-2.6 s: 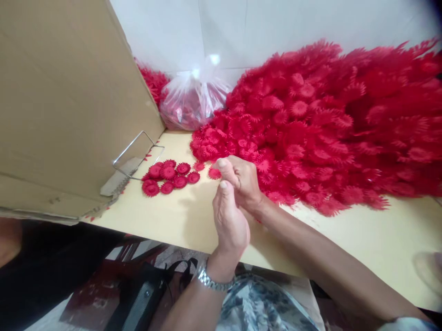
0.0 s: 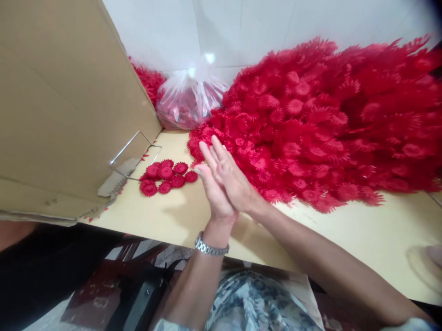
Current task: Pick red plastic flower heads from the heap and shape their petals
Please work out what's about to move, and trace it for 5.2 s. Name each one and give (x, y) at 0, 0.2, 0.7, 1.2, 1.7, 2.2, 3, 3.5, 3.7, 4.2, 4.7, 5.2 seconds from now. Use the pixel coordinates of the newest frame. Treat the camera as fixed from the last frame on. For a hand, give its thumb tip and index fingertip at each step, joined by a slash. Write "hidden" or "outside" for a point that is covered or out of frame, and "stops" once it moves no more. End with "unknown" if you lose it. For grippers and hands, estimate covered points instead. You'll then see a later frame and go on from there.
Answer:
stack of red plastic flower heads: hidden hidden (216, 197) (225, 193) (227, 203) (232, 210) (225, 203) (220, 208) (222, 209) (214, 205) (226, 211) (216, 202)
left hand: (194, 165)/(212, 141) (195, 168)/(215, 144) (198, 173)/(215, 169) (231, 189)/(233, 177) (231, 195)/(233, 198) (224, 186)/(236, 213) (231, 200)/(232, 200) (222, 192)/(222, 213) (213, 190)/(225, 209) (222, 196)/(221, 204) (232, 202)/(231, 213) (225, 195)/(226, 190)
right hand: (217, 163)/(210, 139) (212, 167)/(205, 145) (217, 166)/(209, 161) (233, 187)/(226, 183) (247, 191)/(238, 187) (233, 200)/(236, 207) (253, 159)/(249, 153) (225, 202)/(224, 200) (227, 202)/(226, 206) (221, 204)/(219, 198) (223, 189)/(231, 196) (236, 174)/(236, 178)

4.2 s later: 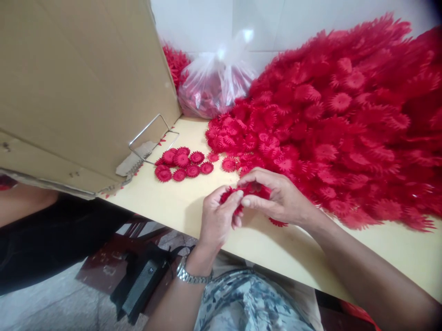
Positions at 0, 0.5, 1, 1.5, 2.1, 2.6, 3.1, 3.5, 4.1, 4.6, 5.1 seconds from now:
stack of red plastic flower heads: (232, 199) (245, 207) (236, 196) (239, 188) (238, 198) (236, 196) (237, 201) (233, 204) (209, 190) (228, 201) (222, 202)
left hand: (242, 190)/(239, 198) (254, 199)/(250, 210) (248, 190)/(249, 185) (245, 185)/(244, 192) (253, 194)/(249, 193) (251, 195)/(247, 188) (255, 198)/(251, 200) (247, 197)/(243, 199) (222, 193)/(212, 185) (241, 198)/(238, 194) (237, 196)/(234, 189)
right hand: (242, 200)/(239, 193) (246, 184)/(252, 192) (263, 169)/(261, 173) (253, 188)/(250, 178) (255, 185)/(260, 199) (253, 188)/(276, 204) (251, 200)/(264, 211) (244, 213)/(256, 217) (264, 178)/(266, 182) (240, 196)/(247, 199) (249, 190)/(260, 203)

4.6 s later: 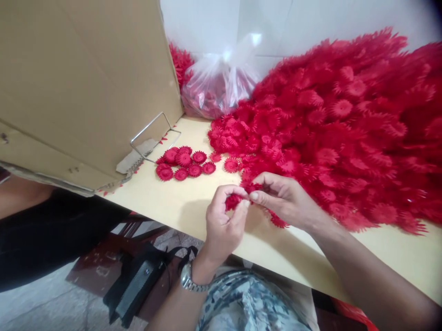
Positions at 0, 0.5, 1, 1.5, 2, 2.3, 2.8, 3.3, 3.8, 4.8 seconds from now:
stack of red plastic flower heads: (233, 201) (227, 201) (237, 201) (244, 198) (240, 202) (229, 199) (237, 204) (244, 211) (241, 209) (226, 188)
left hand: (246, 198)/(243, 194) (242, 196)/(239, 189) (249, 198)/(248, 203) (253, 197)/(255, 205) (250, 195)/(251, 199) (242, 193)/(243, 198) (248, 198)/(250, 195) (262, 211)/(263, 214) (255, 206)/(256, 219) (244, 183)/(245, 190)
right hand: (247, 196)/(252, 199) (255, 191)/(265, 204) (254, 197)/(257, 204) (257, 196)/(267, 211) (257, 195)/(258, 201) (259, 193)/(274, 208) (256, 200)/(278, 217) (258, 212)/(276, 222) (256, 219)/(275, 219) (274, 183)/(292, 199)

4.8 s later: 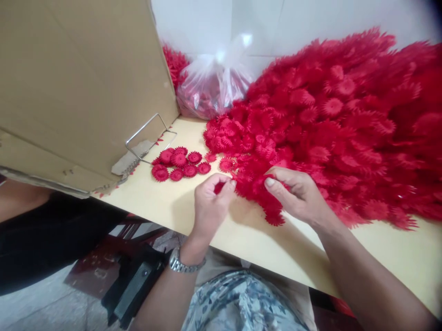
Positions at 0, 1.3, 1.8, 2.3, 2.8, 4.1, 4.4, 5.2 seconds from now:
stack of red plastic flower heads: (220, 188) (238, 202) (218, 190) (240, 200) (230, 206) (233, 207) (239, 206) (238, 199)
left hand: (238, 182)/(238, 189) (251, 200)/(255, 199) (232, 191)/(228, 194) (245, 199)/(249, 198) (241, 202)/(245, 197) (245, 201)/(245, 211) (246, 201)/(247, 214) (247, 195)/(248, 208)
right hand: (266, 181)/(283, 197) (249, 194)/(265, 207) (272, 172)/(284, 191) (246, 200)/(251, 201) (247, 197)/(260, 206) (247, 195)/(259, 210) (247, 196)/(256, 207) (260, 186)/(263, 198)

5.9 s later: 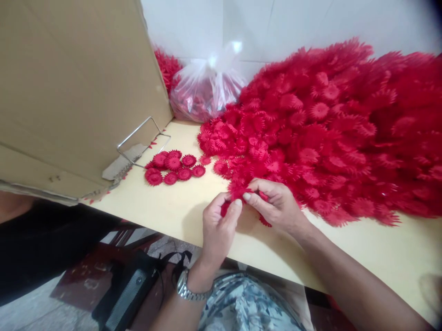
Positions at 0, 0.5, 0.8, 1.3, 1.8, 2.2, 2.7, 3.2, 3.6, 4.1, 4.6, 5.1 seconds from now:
stack of red plastic flower heads: (228, 206) (222, 207) (223, 207) (227, 207) (235, 208) (229, 208) (224, 207) (227, 213) (222, 213) (221, 212) (228, 216) (227, 220)
left hand: (238, 200)/(240, 202) (234, 199)/(234, 207) (235, 199)/(234, 208) (237, 201)/(235, 211) (235, 198)/(237, 216) (224, 197)/(231, 209) (231, 202)/(231, 209) (234, 204)/(235, 215) (234, 207)/(232, 212) (235, 208)/(235, 210) (239, 210)/(241, 216) (225, 196)/(231, 211)
right hand: (245, 195)/(247, 203) (241, 199)/(244, 208) (241, 196)/(247, 206) (239, 199)/(248, 210) (238, 205)/(243, 209) (248, 200)/(239, 205) (237, 209)/(237, 205) (237, 203)/(249, 217) (234, 203)/(242, 217) (238, 210)/(246, 215) (245, 208)/(248, 215) (253, 206)/(241, 211)

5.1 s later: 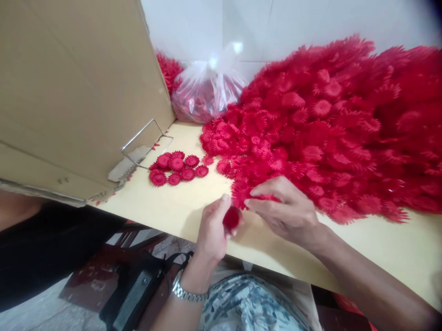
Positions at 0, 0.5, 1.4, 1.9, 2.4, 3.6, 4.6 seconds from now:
stack of red plastic flower heads: (231, 218) (236, 210) (224, 214) (235, 210) (216, 210) (232, 219) (212, 210)
left hand: (230, 194)/(235, 209) (239, 197)/(238, 213) (225, 194)/(224, 215) (229, 192)/(235, 215) (219, 197)/(223, 202) (247, 213)/(250, 221) (226, 202)/(226, 210)
right hand: (258, 204)/(246, 209) (252, 200)/(254, 207) (250, 202)/(249, 205) (239, 198)/(241, 207) (252, 183)/(245, 173) (248, 206)/(252, 216) (256, 237)/(243, 216)

